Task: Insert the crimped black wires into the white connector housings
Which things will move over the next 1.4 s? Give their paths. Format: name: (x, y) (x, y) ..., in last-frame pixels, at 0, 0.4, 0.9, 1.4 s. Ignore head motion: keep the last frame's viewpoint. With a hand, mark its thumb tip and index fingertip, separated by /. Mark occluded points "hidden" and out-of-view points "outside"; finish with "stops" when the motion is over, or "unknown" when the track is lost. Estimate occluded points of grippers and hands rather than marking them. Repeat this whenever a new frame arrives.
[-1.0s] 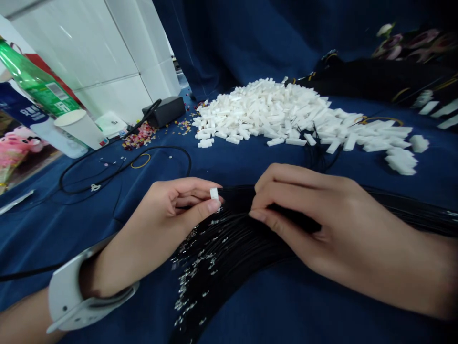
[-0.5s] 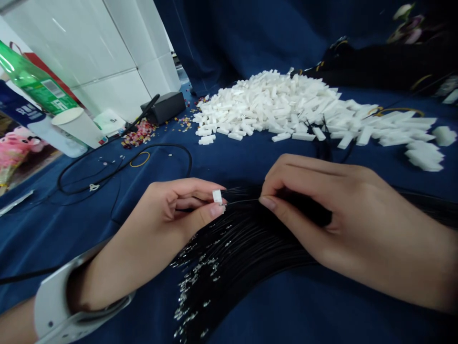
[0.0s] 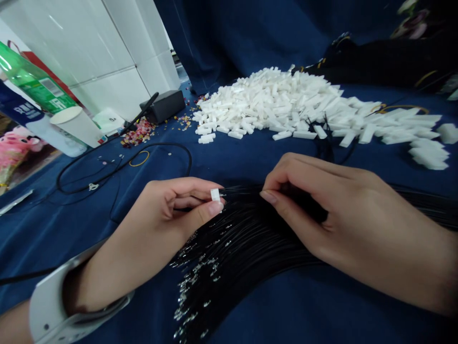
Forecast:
white connector housing: (215, 196) (216, 198) (219, 203) (225, 209)
small bunch of crimped black wires: (243, 193) (244, 194) (244, 199) (246, 203)
left hand: (227, 203)/(231, 195) (230, 206)/(234, 195) (232, 210)/(237, 199) (241, 218)/(245, 205)
right hand: (270, 187)/(271, 198) (268, 187)/(271, 199) (269, 195)/(274, 206) (267, 212)/(268, 221)

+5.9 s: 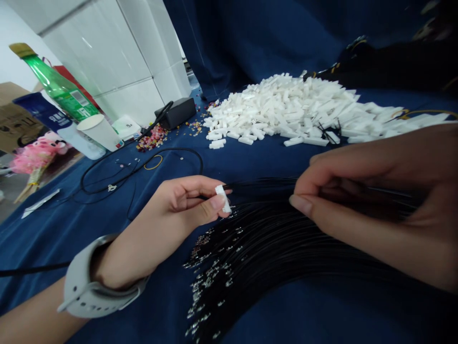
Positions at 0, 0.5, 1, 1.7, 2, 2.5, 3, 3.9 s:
white connector housing: (223, 198) (223, 198) (223, 198) (241, 218) (237, 210) (229, 203) (231, 205) (241, 215)
small bunch of crimped black wires: (268, 187) (270, 187) (267, 186) (256, 212) (255, 203) (258, 198) (255, 200) (257, 208)
left hand: (232, 197)/(233, 189) (235, 200)/(234, 190) (233, 198)/(234, 190) (257, 228)/(261, 218) (254, 220)/(257, 215) (241, 206)/(240, 200) (241, 207)/(241, 204) (255, 233)/(263, 214)

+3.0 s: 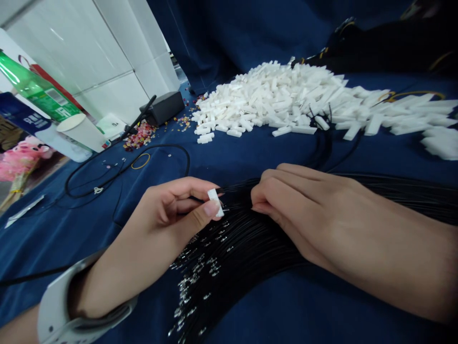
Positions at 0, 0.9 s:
white connector housing: (215, 200) (224, 209)
left hand: (225, 201)/(225, 198) (240, 227)/(245, 207)
right hand: (278, 201)/(262, 216) (262, 216)/(252, 224)

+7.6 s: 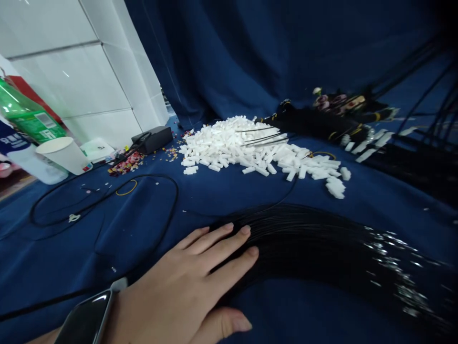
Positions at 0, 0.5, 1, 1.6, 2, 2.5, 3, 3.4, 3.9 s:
white connector housing: hidden hidden hidden hidden hidden hidden (183, 203) (175, 203) (184, 219)
handful of white connector housings: hidden hidden hidden (226, 159) (226, 173) (221, 183) (221, 181) stops
left hand: (246, 315)/(257, 251) (241, 308)/(257, 252) (207, 234)/(226, 225) (186, 231)/(208, 233) (190, 230)/(208, 231) (188, 211)/(195, 202) (195, 205)/(199, 197) (183, 197)/(180, 202) (198, 220)/(188, 222)

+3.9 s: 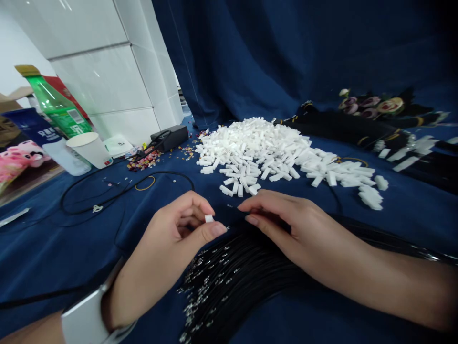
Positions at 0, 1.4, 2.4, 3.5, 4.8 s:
white connector housing: (210, 220) (219, 247) (222, 251) (229, 254) (227, 232)
small bunch of crimped black wires: hidden (233, 245) (234, 251) (237, 253) (242, 226)
left hand: (223, 222)/(213, 222) (241, 252)/(227, 264) (250, 260)/(230, 272) (238, 253)/(224, 270) (231, 237)/(249, 232)
right hand: (248, 208)/(240, 216) (248, 252)/(243, 258) (246, 246)/(245, 257) (247, 247)/(258, 268) (257, 217)/(254, 234)

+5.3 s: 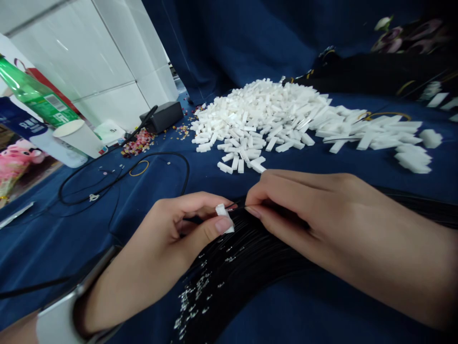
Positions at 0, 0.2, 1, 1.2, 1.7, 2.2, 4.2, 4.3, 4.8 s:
white connector housing: (223, 215) (225, 218) (214, 201) (217, 209) (227, 221) (231, 226) (231, 221) (231, 221) (222, 208)
small bunch of crimped black wires: (240, 205) (240, 208) (240, 195) (236, 201) (236, 208) (242, 218) (242, 212) (243, 213) (241, 205)
left hand: (231, 221)/(251, 220) (232, 223)/(245, 230) (218, 207)/(222, 199) (220, 213)/(218, 212) (233, 224)/(228, 226) (239, 231)/(237, 231) (238, 227)/(238, 225) (239, 227)/(238, 229) (230, 215)/(229, 216)
right hand: (262, 204)/(255, 218) (265, 210)/(257, 223) (251, 239)/(250, 252) (249, 220)/(253, 243) (273, 216)/(253, 232) (261, 210)/(272, 228) unknown

